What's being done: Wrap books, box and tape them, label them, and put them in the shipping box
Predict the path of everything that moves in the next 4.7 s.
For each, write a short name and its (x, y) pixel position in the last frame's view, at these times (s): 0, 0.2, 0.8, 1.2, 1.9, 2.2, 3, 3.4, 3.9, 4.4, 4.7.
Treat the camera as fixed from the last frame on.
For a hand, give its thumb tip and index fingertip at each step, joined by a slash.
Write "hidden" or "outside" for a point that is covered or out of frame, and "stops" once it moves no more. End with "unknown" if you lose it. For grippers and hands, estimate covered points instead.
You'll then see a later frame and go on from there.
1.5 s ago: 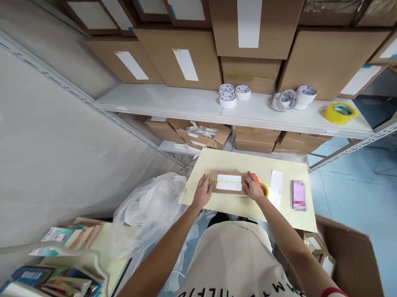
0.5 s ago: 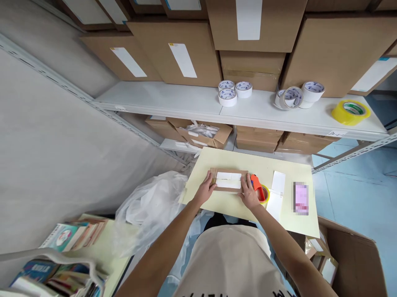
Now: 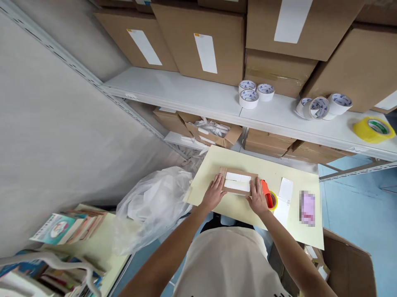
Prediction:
small cardboard box with white labels: (238, 182) (236, 182) (233, 184) (233, 184) (227, 185) (226, 188) (234, 186) (233, 187) (232, 187) (227, 184) (227, 185)
orange and blue tape dispenser: (268, 196) (268, 196) (268, 196) (267, 194) (239, 180) (239, 182) (245, 185) (246, 184) (265, 191) (262, 191) (259, 193)
left hand: (226, 190)/(225, 177) (224, 190)/(225, 177) (224, 192)/(228, 181) (224, 193)/(228, 180) (220, 182)/(225, 179) (227, 172)/(230, 175) (214, 176)/(215, 172) (223, 200)/(227, 169) (220, 195)/(227, 171) (247, 203)/(253, 181) (245, 206)/(251, 193)
right hand: (248, 195)/(250, 180) (243, 195)/(249, 181) (238, 199)/(247, 185) (259, 198)/(266, 191) (241, 172)/(243, 180) (241, 174)/(243, 180) (247, 178)/(250, 181) (247, 178)/(250, 181) (266, 186)/(268, 188) (265, 190)/(267, 190) (259, 192)/(264, 193)

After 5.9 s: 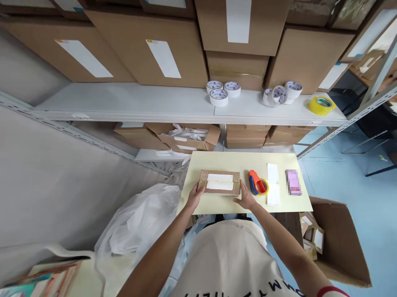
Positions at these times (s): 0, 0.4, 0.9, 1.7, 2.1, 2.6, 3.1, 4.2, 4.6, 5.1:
small cardboard box with white labels: (220, 182) (215, 188) (213, 187) (211, 188) (211, 188) (215, 193) (197, 200) (215, 185) (219, 183) (219, 183)
orange and blue tape dispenser: (257, 183) (257, 183) (257, 183) (250, 202) (251, 204) (250, 201) (235, 213) (238, 177) (239, 176) (235, 224)
left hand: (206, 184)/(204, 181) (197, 186)/(195, 185) (205, 188)/(201, 176) (258, 185)/(253, 188) (262, 186)/(254, 191) (250, 188)/(247, 187) (229, 188)/(226, 186) (228, 170)/(229, 162) (228, 168)/(231, 161) (227, 168)/(227, 159)
right hand: (236, 198)/(240, 179) (229, 182)/(231, 179) (248, 189)/(252, 181) (257, 206)/(253, 204) (258, 207)/(253, 207) (259, 199)/(251, 208) (241, 211)/(233, 224) (246, 166)/(239, 169) (241, 180)/(241, 169) (239, 231)/(241, 210)

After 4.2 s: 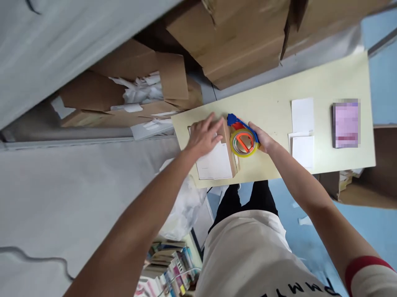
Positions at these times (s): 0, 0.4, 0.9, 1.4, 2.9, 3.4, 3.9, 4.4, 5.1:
small cardboard box with white labels: (214, 154) (217, 152) (219, 151) (210, 153) (216, 152) (204, 148) stops
orange and blue tape dispenser: (242, 137) (241, 137) (248, 192) (245, 157) (248, 195) (243, 149) (240, 180) (223, 207) (163, 228)
left hand: (220, 135)/(220, 119) (219, 134)/(221, 119) (216, 134)/(212, 116) (215, 154)/(210, 135) (218, 148)/(205, 124) (220, 161)/(205, 135) unknown
right hand: (248, 120)/(241, 126) (245, 145)/(244, 124) (255, 200)/(255, 177) (250, 159)/(245, 143) (252, 198)/(250, 175) (246, 151)/(243, 135) (242, 188)/(236, 171) (236, 222)/(240, 208) (205, 245)/(190, 244)

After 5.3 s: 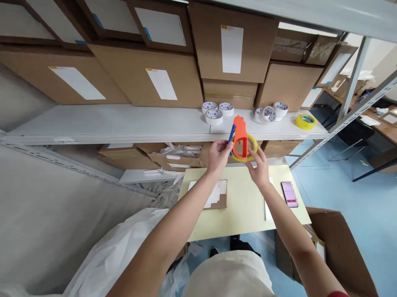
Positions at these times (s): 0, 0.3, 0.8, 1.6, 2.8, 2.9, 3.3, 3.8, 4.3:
small cardboard box with white labels: (212, 195) (212, 195) (212, 195) (210, 196) (228, 197) stops
orange and blue tape dispenser: (242, 140) (248, 118) stops
white shipping label: (269, 211) (269, 211) (269, 211) (269, 211) (269, 211) (269, 211) (269, 211) (273, 207) (276, 205)
left hand: (232, 141)/(228, 142) (243, 117)/(242, 119) (239, 121)/(235, 121) (195, 211)/(194, 204) (229, 212)/(226, 196) (230, 210)/(225, 194) (265, 220)/(263, 210) (271, 215)/(268, 217) (275, 207)/(270, 207)
right hand: (246, 160)/(247, 149) (248, 131)/(251, 123) (247, 130)/(252, 120) (226, 216)/(229, 199) (233, 218)/(232, 195) (237, 217)/(237, 194) (272, 221)/(268, 205) (280, 218)/(275, 219) (276, 213)/(277, 205)

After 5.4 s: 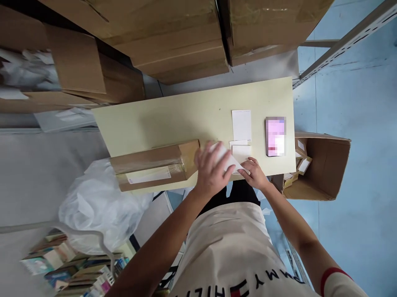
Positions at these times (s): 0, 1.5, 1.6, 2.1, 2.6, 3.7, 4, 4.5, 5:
white shipping label: (228, 161) (225, 158) (225, 158) (224, 159) (225, 164) (211, 171) (188, 191) (126, 217) (104, 264)
left hand: (233, 165)/(229, 151) (241, 159)/(235, 165) (241, 159)/(235, 167) (239, 157)/(235, 165) (238, 155)/(235, 160) (209, 154)/(209, 156) (151, 200)/(178, 182) (99, 262)/(127, 233) outside/(103, 274)
right hand: (238, 170)/(237, 172) (237, 167)/(237, 168) (236, 166)/(237, 169) (236, 164)/(239, 169) (236, 168)/(237, 162) (231, 184)/(237, 163) (198, 192)/(215, 165) (124, 251)/(109, 246) (107, 281)/(89, 283)

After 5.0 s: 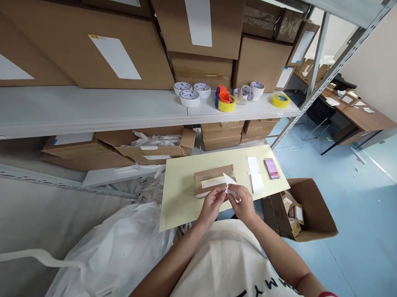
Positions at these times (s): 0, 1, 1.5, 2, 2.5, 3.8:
white shipping label: (230, 183) (222, 194) (223, 193) (224, 189) (223, 183) (228, 192)
left hand: (226, 192)/(227, 191) (224, 200)/(226, 202) (226, 197)/(226, 202) (228, 196)/(230, 195) (228, 196)/(230, 194) (230, 200)/(230, 202)
right hand: (228, 194)/(225, 190) (223, 202)/(221, 199) (225, 200)/(222, 197) (232, 194)/(228, 192) (230, 198)/(224, 194) (232, 204)/(224, 199)

